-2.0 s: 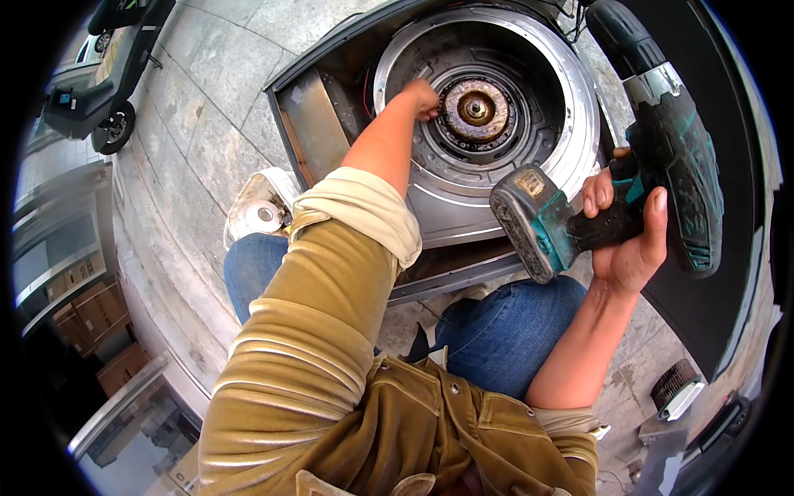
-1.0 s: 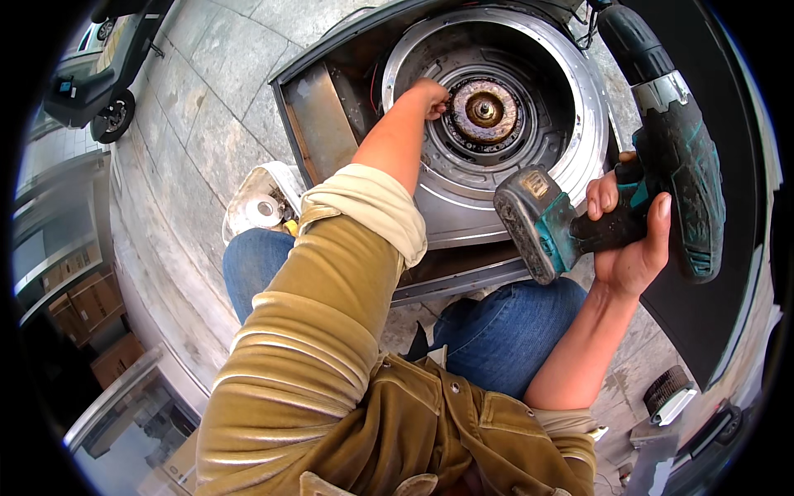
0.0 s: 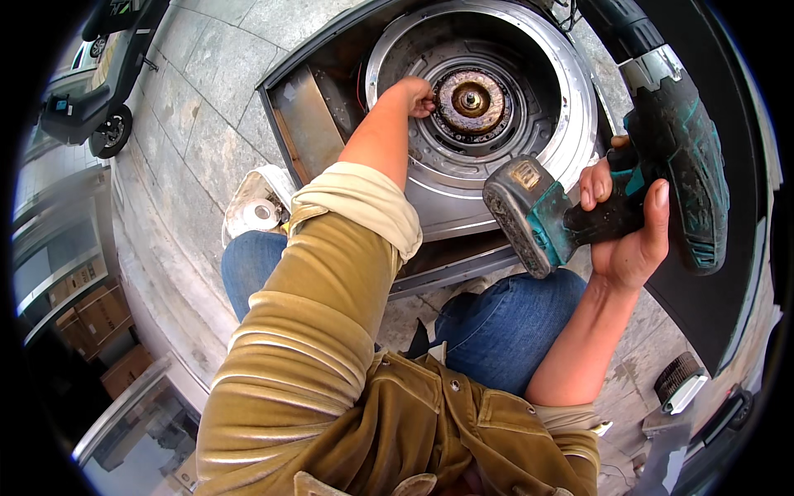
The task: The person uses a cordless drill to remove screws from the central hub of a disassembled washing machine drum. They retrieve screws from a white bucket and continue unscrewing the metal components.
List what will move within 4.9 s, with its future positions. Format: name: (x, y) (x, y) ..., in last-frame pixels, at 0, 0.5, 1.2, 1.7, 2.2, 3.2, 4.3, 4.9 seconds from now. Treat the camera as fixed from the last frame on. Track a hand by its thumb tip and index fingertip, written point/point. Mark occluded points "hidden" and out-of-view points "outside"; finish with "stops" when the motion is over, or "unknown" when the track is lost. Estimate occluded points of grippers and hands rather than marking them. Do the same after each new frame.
black and teal cordless drill: (658, 159) (654, 153) (655, 146) (638, 133) (633, 112) (684, 137) (663, 114) (706, 116)
left hand: (432, 97)/(434, 96) (436, 91)/(436, 97) (359, 112)/(364, 114) (349, 279)/(351, 277) (386, 296)/(389, 282) (244, 188)/(246, 189) (310, 228)/(332, 206) (303, 239)/(316, 237)
right hand: (664, 185)/(613, 134) (661, 176)/(610, 129) (669, 180)/(607, 119) (639, 182)/(582, 139) (634, 162)/(589, 83) (674, 176)/(665, 141) (689, 188)/(618, 131) (711, 180)/(670, 138)

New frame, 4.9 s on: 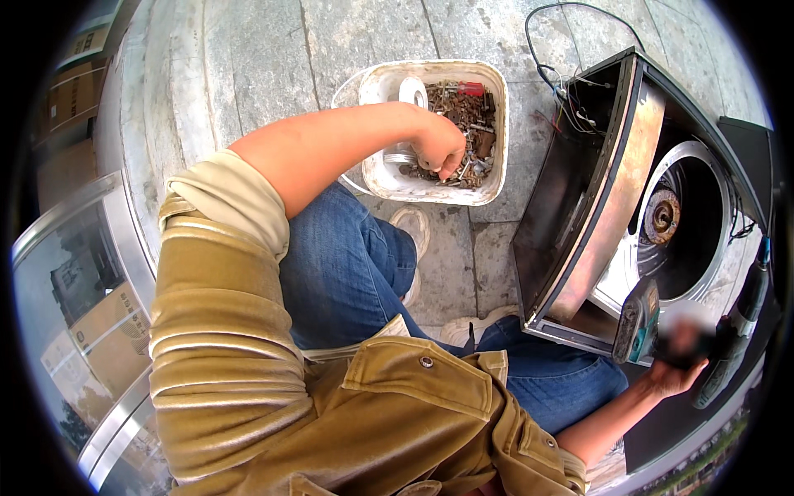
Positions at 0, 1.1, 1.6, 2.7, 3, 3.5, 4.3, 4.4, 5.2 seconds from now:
black and teal cordless drill: (727, 343) (724, 347) (724, 349) (677, 335) (678, 335) (703, 358) (701, 294) (699, 286) (697, 276)
small metal screw: hidden hidden hidden (595, 89) (608, 91) (651, 69) hidden hidden hidden
left hand: (429, 163)/(440, 170) (454, 122)/(459, 114) (459, 106)/(457, 99) (582, 69)/(599, 80) (596, 73)/(608, 79) (618, 43)/(614, 38) (659, 114)/(666, 78) stops
right hand: (704, 367)/(707, 334) (709, 356)/(712, 328) (698, 356)/(712, 325) (655, 370)/(656, 320) (655, 369)/(656, 320) (673, 389)/(695, 335) (686, 318)/(694, 300) (685, 311)/(693, 293) (684, 302)/(691, 286)

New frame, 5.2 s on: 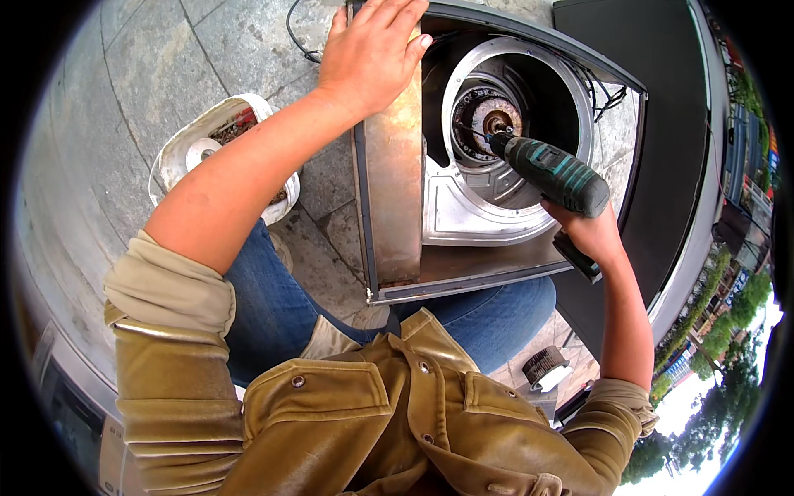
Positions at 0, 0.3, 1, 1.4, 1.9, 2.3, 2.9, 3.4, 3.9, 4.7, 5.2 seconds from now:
black and teal cordless drill: (552, 174) (552, 173) (629, 219) (636, 250) (629, 254) (629, 245) (626, 224) (625, 230) (635, 214) (639, 265) (576, 211)
small metal screw: hidden hidden hidden hidden hidden (519, 85) hidden hidden hidden (500, 86) (477, 112)
left hand: (424, 42)/(418, 3) (424, 40)/(419, 4) (416, 36)/(418, 0) (473, 117)/(477, 101) (431, 106)/(427, 101) (525, 78)/(518, 72) unknown
right hand: (547, 206)/(551, 186) (546, 205)/(550, 185) (601, 235)/(607, 219) (627, 258)/(610, 250) (617, 262)/(601, 245) (615, 263)/(608, 226) (613, 254)/(596, 205) (612, 259)/(603, 200) (620, 246)/(606, 182) (608, 297)/(630, 265) (575, 233)/(576, 197)

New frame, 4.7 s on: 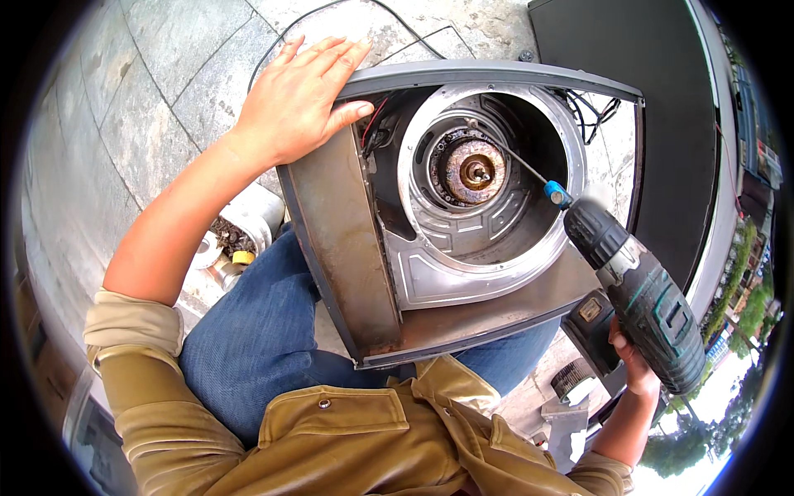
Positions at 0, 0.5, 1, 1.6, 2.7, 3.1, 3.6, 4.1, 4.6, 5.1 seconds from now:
black and teal cordless drill: (641, 304) (557, 269) (519, 267) (518, 262) (524, 255) (520, 253) (518, 249) (518, 248) (519, 246) (524, 242)
small metal screw: (471, 123) (438, 172) (429, 179) (428, 179) hidden hidden hidden hidden hidden hidden
right hand: (605, 344)/(634, 303) (556, 295)/(557, 252) (525, 287)/(525, 242) (522, 284)/(524, 240) (530, 278)/(532, 249) (527, 276)/(533, 253) (524, 271)/(538, 250) (526, 271)/(540, 249) (527, 269)/(540, 247) (545, 267)/(541, 248)

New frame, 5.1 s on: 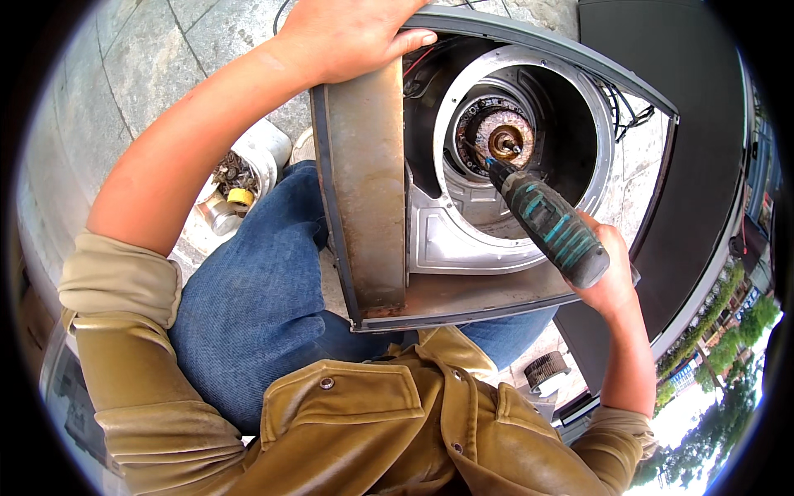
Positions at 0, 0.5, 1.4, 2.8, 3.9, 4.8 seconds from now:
left hand: (429, 38)/outside (428, 36)/outside (425, 32)/outside (424, 31)/outside (431, 36)/outside (435, 41)/(443, 5)
right hand: (567, 252)/(565, 232) (548, 255)/(561, 239) (549, 256)/(559, 236) (549, 258)/(553, 237) (573, 237)/(573, 219) (555, 241)/(570, 225)

